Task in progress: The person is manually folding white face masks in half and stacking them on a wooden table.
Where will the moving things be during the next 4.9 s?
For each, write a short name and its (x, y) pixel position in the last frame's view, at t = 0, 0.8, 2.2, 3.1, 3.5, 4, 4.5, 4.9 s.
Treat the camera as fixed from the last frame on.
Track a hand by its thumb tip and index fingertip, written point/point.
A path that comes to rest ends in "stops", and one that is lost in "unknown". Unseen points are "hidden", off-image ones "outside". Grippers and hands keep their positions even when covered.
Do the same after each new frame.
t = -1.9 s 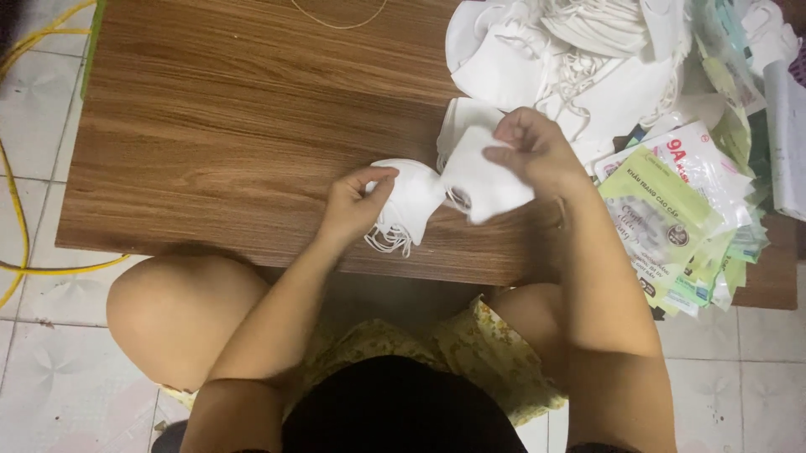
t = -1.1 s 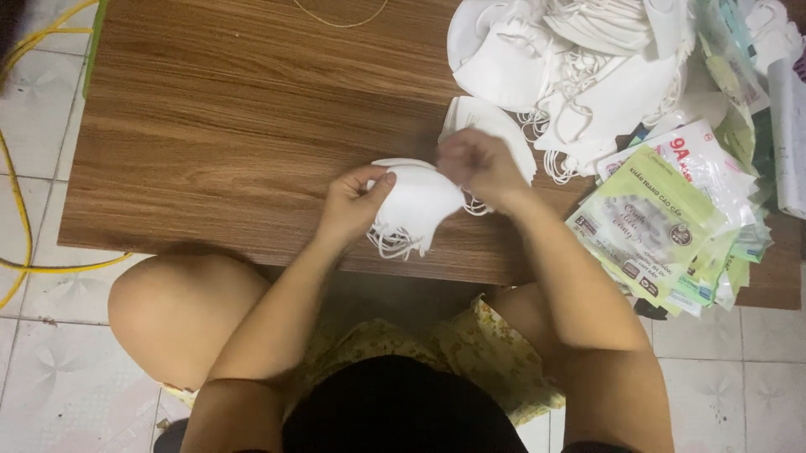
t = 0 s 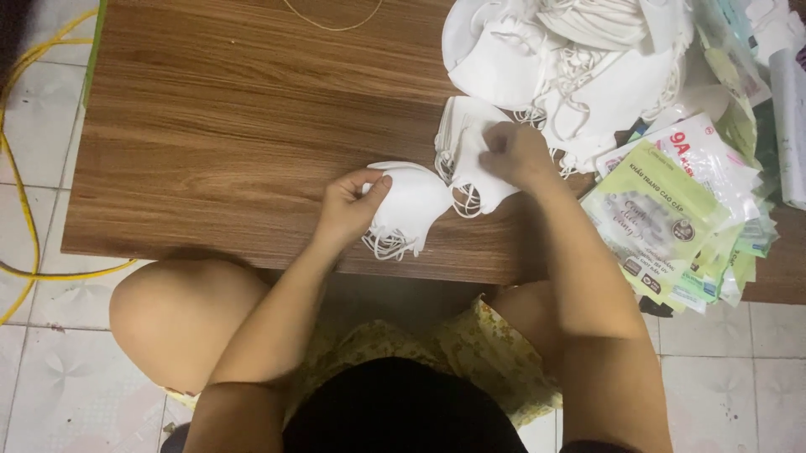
stack of folded white face masks: (405, 205) (404, 210) (406, 208) (407, 209) (383, 186) (384, 181) (398, 197) (399, 189)
white face mask: (482, 169) (431, 212) (415, 205) hidden hidden hidden hidden hidden
white face mask: hidden (492, 140) (483, 166) (419, 211) hidden hidden hidden hidden
left hand: (386, 181)/(388, 180) (383, 177)/(388, 176) (382, 180)/(385, 180) (392, 183)/(388, 176) (351, 162)/(347, 155) (331, 137)/(367, 140) (367, 160)/(381, 167) (365, 145)/(381, 157)
right hand: (488, 162)/(488, 144) (420, 194)/(427, 175) (490, 154)/(493, 137) (412, 190)/(418, 178) (436, 213)/(399, 149) (406, 201)/(419, 176) (402, 200)/(405, 168) (414, 198)/(407, 158)

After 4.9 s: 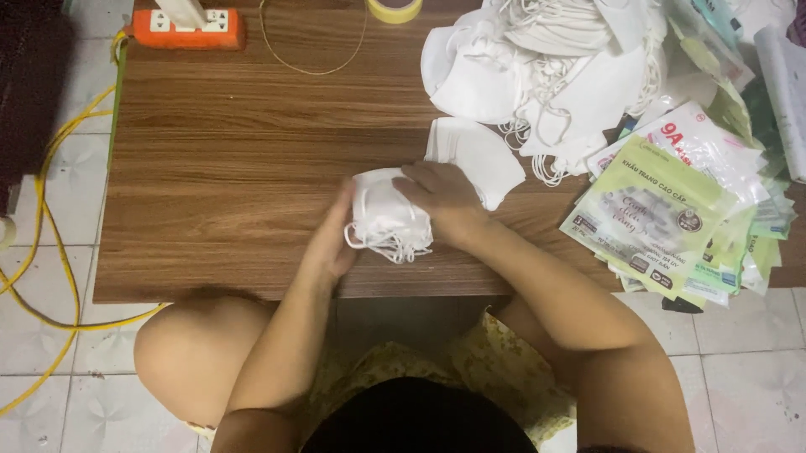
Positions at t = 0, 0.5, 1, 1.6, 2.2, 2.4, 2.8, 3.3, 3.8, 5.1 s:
stack of folded white face masks: (389, 211) (398, 227) (391, 222) (373, 249) (371, 248) (371, 249) (369, 249) (372, 248) (375, 249) (379, 247)
left hand: (346, 175)/(370, 183) (390, 229)/(377, 168) (354, 188)/(364, 166) (353, 179)/(378, 197) (344, 184)/(372, 200) (345, 182)/(373, 201) (344, 185)/(371, 205) (344, 179)/(368, 206) (345, 180)/(370, 202) (348, 184)/(373, 199)
right hand: (406, 218)/(394, 182) (397, 234)/(400, 175) (385, 223)/(395, 208) (391, 222)/(381, 202) (401, 226)/(385, 211) (392, 244)/(380, 218) (393, 227)/(381, 189) (391, 243)/(381, 209) (395, 236)/(382, 211) (395, 236)/(382, 214)

